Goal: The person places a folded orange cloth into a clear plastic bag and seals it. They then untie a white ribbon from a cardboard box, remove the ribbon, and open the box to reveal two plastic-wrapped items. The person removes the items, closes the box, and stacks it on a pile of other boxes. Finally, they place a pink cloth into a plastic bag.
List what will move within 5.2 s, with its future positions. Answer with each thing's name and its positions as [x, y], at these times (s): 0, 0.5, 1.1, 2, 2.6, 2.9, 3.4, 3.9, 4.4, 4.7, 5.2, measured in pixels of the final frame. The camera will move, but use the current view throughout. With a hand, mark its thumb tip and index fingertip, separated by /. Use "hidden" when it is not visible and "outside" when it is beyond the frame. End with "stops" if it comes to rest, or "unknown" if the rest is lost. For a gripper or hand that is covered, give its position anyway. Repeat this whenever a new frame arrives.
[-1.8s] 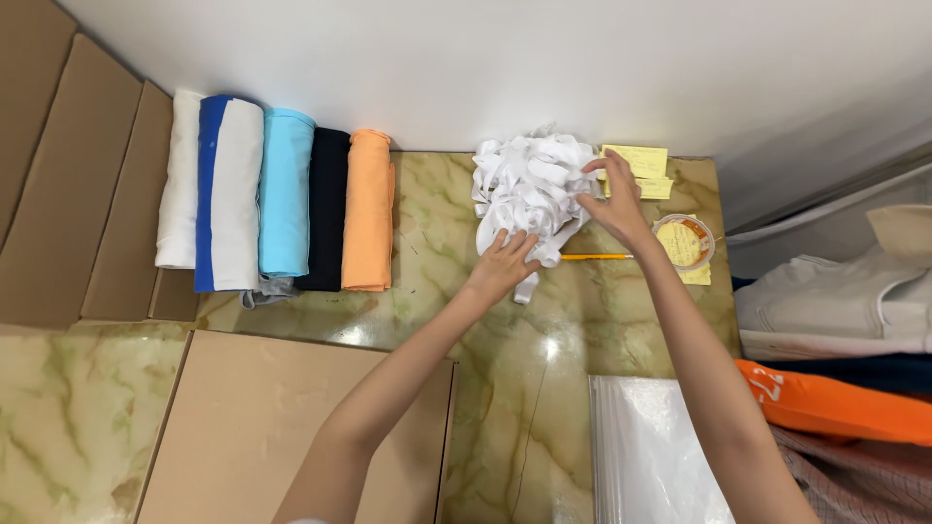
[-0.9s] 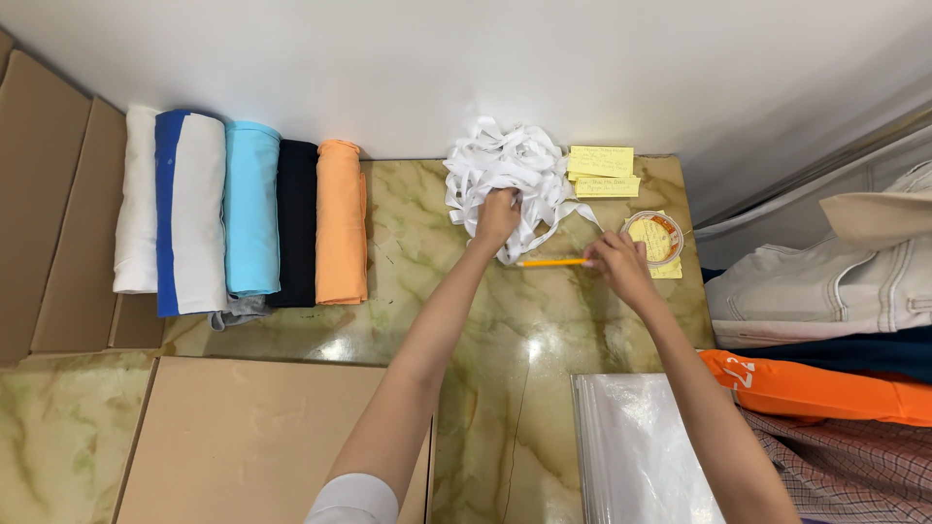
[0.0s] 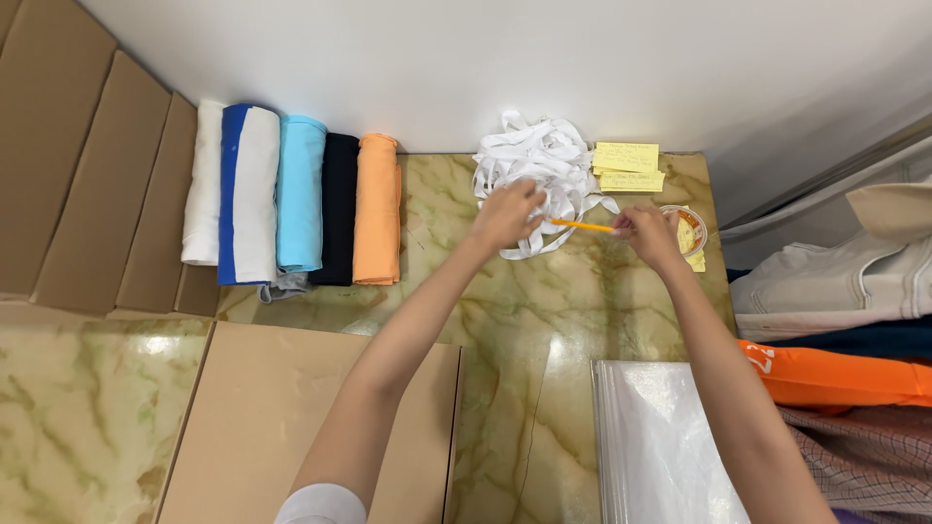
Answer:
pile of white ribbon: [534, 178] [518, 171] [524, 181] [519, 176] [520, 208] stops
yellow pencil: [585, 226] [587, 263] [584, 222] [626, 254] [650, 279] stops
brown cardboard box: [299, 437] [299, 437] [299, 437] [299, 437] [299, 437] [299, 437] [332, 440] [342, 430] [274, 446] [263, 445] [250, 423]
left hand: [539, 218]/[542, 201] [524, 231]/[531, 220] [539, 255]/[535, 254] [543, 252]/[537, 247] [490, 286]/[496, 280] [340, 343]/[350, 333] [212, 446]/[195, 421] [197, 444]/[222, 427] [88, 506]/[147, 470] outside/[128, 491] outside/[126, 521]
right hand: [614, 234]/[615, 229] [616, 263]/[620, 260] [607, 219]/[612, 216] [639, 279]/[652, 276] [622, 313]/[627, 311] [581, 354]/[588, 345] [428, 488]/[478, 473] [442, 516]/[475, 491] outside/[431, 482] [409, 518]/[432, 491] outside

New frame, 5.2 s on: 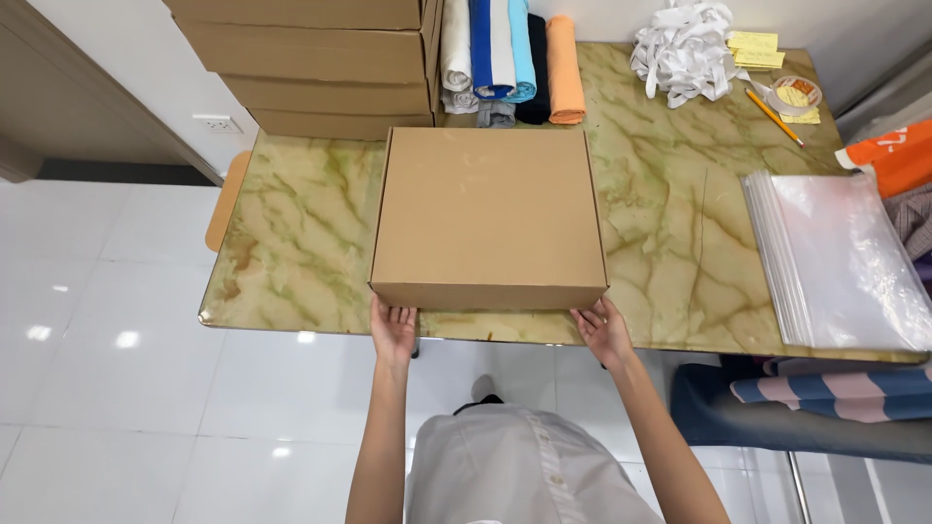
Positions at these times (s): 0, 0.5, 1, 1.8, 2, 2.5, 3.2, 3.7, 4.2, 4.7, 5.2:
brown cardboard box: [488, 214] [497, 236] [514, 266] [504, 199] [507, 183] [506, 185] [502, 189] [494, 179] [489, 176] [503, 181] [503, 181]
plastic bag with dark blue cloth: hidden hidden hidden [488, 234] [488, 234] [488, 234] [488, 234] [488, 234] [480, 228] [540, 178] [714, 204]
plastic bag with pink cloth: hidden hidden hidden [485, 189] [485, 189] [485, 189] [485, 189] [485, 189] [485, 189] [485, 189] [476, 216]
left hand: [373, 291]/[386, 291] [391, 317]/[390, 309] [365, 291]/[373, 278] [367, 121]/[384, 133] [384, 121]/[391, 125] [397, 161]/[392, 168] [404, 205]/[396, 191] [405, 207]/[394, 191] [397, 202]/[391, 189] [441, 199]/[453, 205] [512, 288]/[513, 252]
right hand: [603, 294]/[592, 302] [618, 321]/[606, 331] [666, 306]/[659, 316] [658, 138]/[645, 144] [643, 133]/[640, 132] [628, 159]/[636, 143] [593, 224]/[594, 213] [544, 241]/[558, 212] [509, 249]/[487, 241] [605, 160]/[596, 169] [778, 198]/[765, 208]

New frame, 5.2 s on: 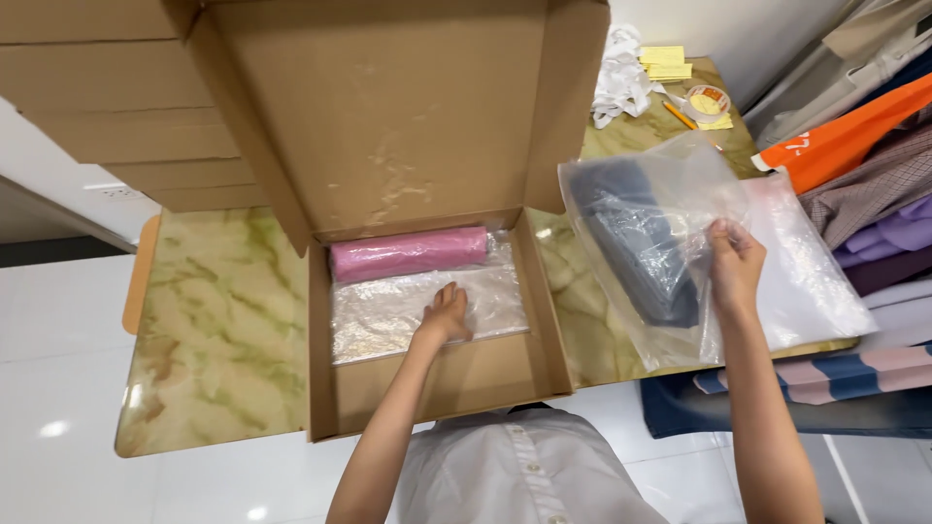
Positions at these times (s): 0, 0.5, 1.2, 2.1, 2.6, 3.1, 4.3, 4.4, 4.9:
brown cardboard box: [419, 240] [419, 240] [419, 240] [419, 240] [419, 240] [419, 240] [413, 277] [424, 295] [444, 318]
plastic bag with dark blue cloth: [652, 245] [630, 262] [645, 262] [661, 254] stops
plastic bag with pink cloth: [415, 266] [427, 270] [550, 311] [600, 271] [624, 261] [607, 277] stops
left hand: [466, 339]/[461, 297] [449, 315]/[459, 288] [534, 221]/[550, 209] [595, 205]/[584, 197] [609, 199]/[614, 202] [435, 223]/[448, 217] [282, 270]/[256, 244] [290, 289]/[267, 262] [290, 387]/[287, 361]
right hand: [715, 223]/[704, 234] [664, 240]/[654, 242] [674, 250]/[685, 249] [703, 288]/[698, 262] [715, 247]/[710, 238] [590, 208]/[592, 181] [540, 230]/[551, 211] [549, 248]/[560, 228] [583, 353]/[591, 324]

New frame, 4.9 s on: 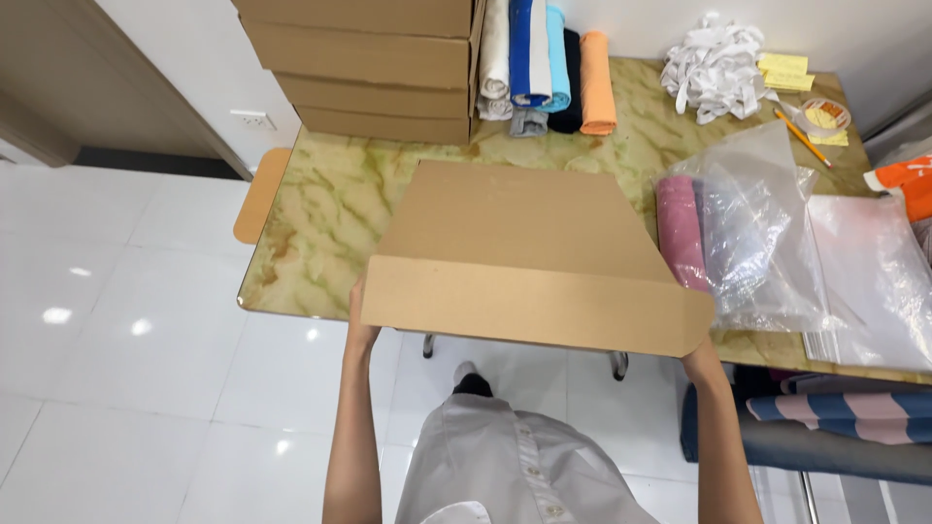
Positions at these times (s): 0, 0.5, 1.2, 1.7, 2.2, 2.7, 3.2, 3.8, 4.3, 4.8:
brown cardboard box: [524, 255] [513, 242] [514, 247] [515, 251] [515, 248] [513, 237] [512, 236] [485, 98] outside outside
left hand: [384, 282]/[385, 261] [375, 305]/[384, 289] [421, 277]/[406, 296] [416, 279]/[399, 310] [414, 273]/[392, 299] [405, 273]/[392, 297] [402, 273]/[396, 292] [339, 200]/[355, 205] [190, 80]/[224, 76] outside
right hand: [645, 320]/[657, 298] [649, 300]/[640, 298] [622, 293]/[614, 305] [622, 298]/[618, 310] [613, 298]/[621, 309] [574, 307]/[610, 279] [487, 321]/[470, 281] [544, 235]/[562, 194] [462, 108]/[475, 52] outside

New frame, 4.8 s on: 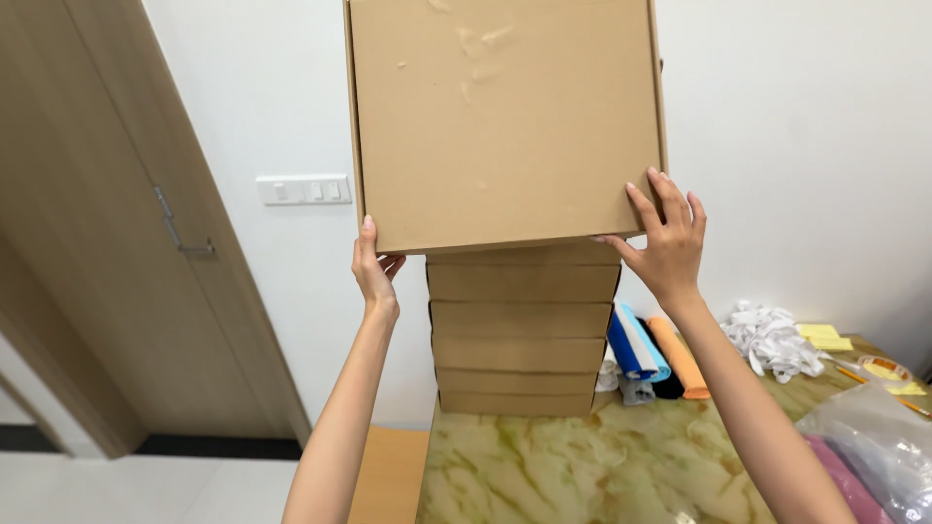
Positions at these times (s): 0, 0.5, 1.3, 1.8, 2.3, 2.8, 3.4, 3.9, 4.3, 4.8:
brown cardboard box: [507, 116] [513, 34] [532, 17] [539, 11] [556, 2] [556, 2] hidden hidden hidden hidden
plastic bag with pink cloth: [859, 473] [859, 473] [859, 473] [859, 473] [859, 473] [859, 473] [859, 473] [859, 473] [822, 481] [745, 440]
left hand: [367, 221]/[382, 231] [345, 114]/[357, 106] [395, 29]/[380, 34] [397, 33]/[388, 40] [470, 94]/[456, 63] [607, 198]/[620, 196] [715, 301]/[725, 302] [723, 361]/[729, 363] [707, 379]/[715, 382] [689, 440]/[672, 442]
right hand: [597, 231]/[626, 186] [630, 133]/[698, 84] [662, 46]/[680, 53] [673, 37]/[683, 42] [674, 79]/[691, 63] [791, 214]/[800, 197] [919, 357]/[914, 354] [808, 416]/[810, 409] [834, 449]/[867, 421] [727, 418]/[723, 417]

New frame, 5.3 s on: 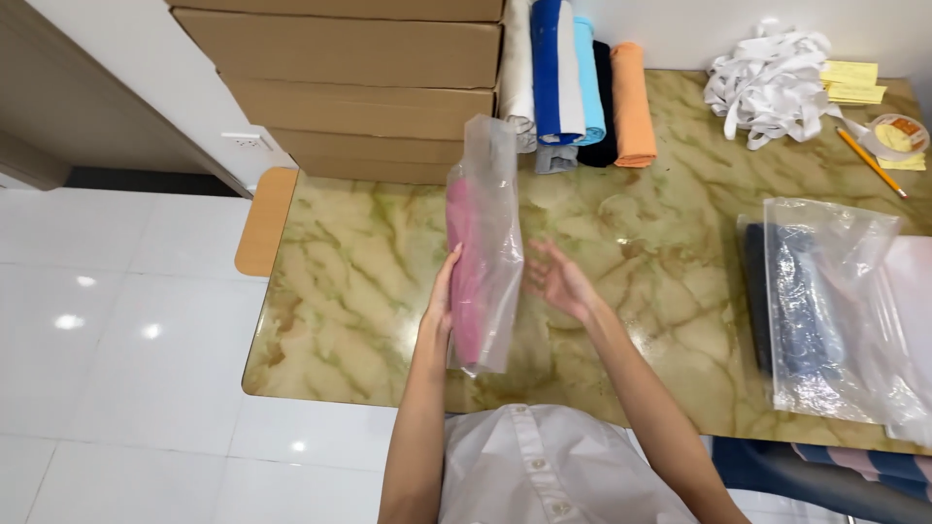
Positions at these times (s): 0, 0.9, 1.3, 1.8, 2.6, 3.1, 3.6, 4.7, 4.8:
plastic bag with pink cloth: [475, 262] [540, 261] [566, 250] [515, 245] [426, 286] [423, 284] [430, 284] stops
left hand: [461, 244]/[473, 255] [524, 236]/[532, 243] [541, 224]/[552, 222] [475, 214]/[512, 218] [422, 267]/[388, 246] [560, 258]/[555, 261] [571, 239]/[567, 238] [583, 227]/[587, 215] [586, 231]/[586, 218]
right hand: [545, 236]/[528, 236] [652, 273]/[631, 276] [609, 245]/[591, 251] [645, 249]/[627, 256] [622, 257]/[625, 260] [558, 277]/[555, 269] [587, 296]/[595, 281] [631, 288]/[630, 284] [631, 286]/[631, 286]

